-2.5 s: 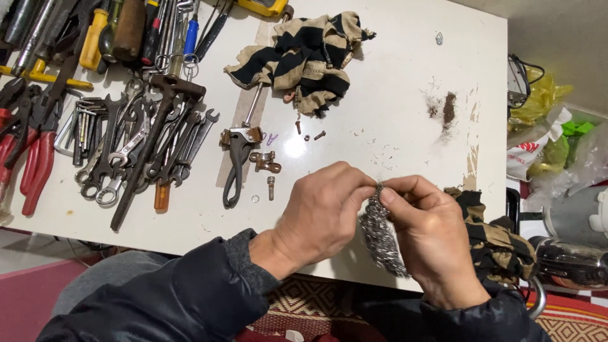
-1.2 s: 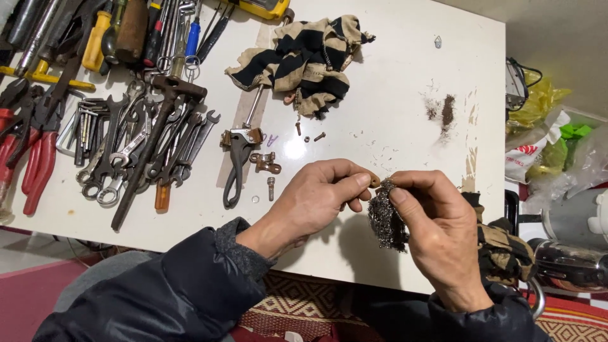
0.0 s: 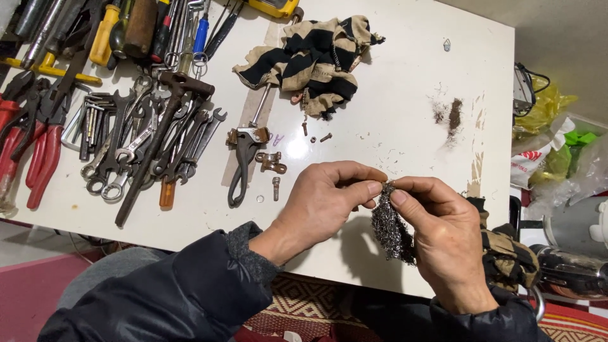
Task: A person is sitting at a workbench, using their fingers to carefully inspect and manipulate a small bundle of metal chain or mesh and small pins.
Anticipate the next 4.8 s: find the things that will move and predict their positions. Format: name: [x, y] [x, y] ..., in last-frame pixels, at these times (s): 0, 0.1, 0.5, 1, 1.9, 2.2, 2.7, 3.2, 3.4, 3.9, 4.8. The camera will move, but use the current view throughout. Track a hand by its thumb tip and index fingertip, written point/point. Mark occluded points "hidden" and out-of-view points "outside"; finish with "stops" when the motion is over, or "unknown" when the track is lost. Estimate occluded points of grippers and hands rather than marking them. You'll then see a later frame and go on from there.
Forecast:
steel wool scourer: [391, 226] [391, 227] [387, 222] [387, 234] [396, 206] [376, 212] [404, 213] [403, 216] [398, 218] [406, 208] [397, 217]
small rusty metal part: hidden hidden hidden hidden hidden hidden [376, 178] [379, 182] [379, 186] [377, 189] [375, 199]
left hand: [378, 185]/[386, 180] [377, 184]/[385, 181] [374, 187]/[379, 190] [373, 189]/[377, 196] [372, 176]/[370, 185] [368, 188]/[370, 193] [373, 182]/[377, 181] [380, 184]/[382, 181] [376, 183]/[377, 179] [375, 190]/[377, 183] [374, 199]/[375, 190]
right hand: [392, 196]/[394, 184] [390, 195]/[391, 184] [387, 198]/[387, 190] [383, 199]/[382, 195] [409, 186]/[410, 176] [382, 194]/[380, 183] [407, 186]/[405, 172] [403, 189]/[402, 179] [398, 190]/[397, 180] [386, 191]/[385, 190] [395, 191]/[392, 188]

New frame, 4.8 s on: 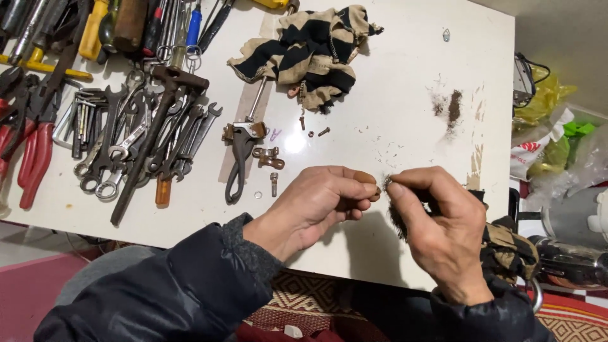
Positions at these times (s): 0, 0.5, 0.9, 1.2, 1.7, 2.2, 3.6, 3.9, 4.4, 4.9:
steel wool scourer: [397, 213] [398, 216] [407, 216] [408, 218] [401, 228] [399, 230] [399, 223] [400, 225] [392, 230] [395, 234]
small rusty metal part: [375, 195] [378, 201] [382, 205] [383, 206] [383, 203] [383, 203] hidden hidden hidden [380, 201]
left hand: [374, 195]/[375, 186] [377, 200]/[378, 192] [378, 203]/[382, 195] [380, 205]/[383, 197] [379, 202]/[378, 192] [380, 202]/[379, 193] [386, 187]/[393, 181] [386, 189]/[392, 183] [378, 195]/[378, 187] [377, 198]/[376, 187]
right hand: [395, 186]/[392, 183] [395, 191]/[394, 190] [402, 191]/[398, 191] [402, 189]/[399, 187] [395, 194]/[394, 190] [396, 192]/[396, 188] [401, 188]/[396, 179] [397, 190]/[391, 181] [385, 197]/[381, 197] [387, 197]/[380, 199]

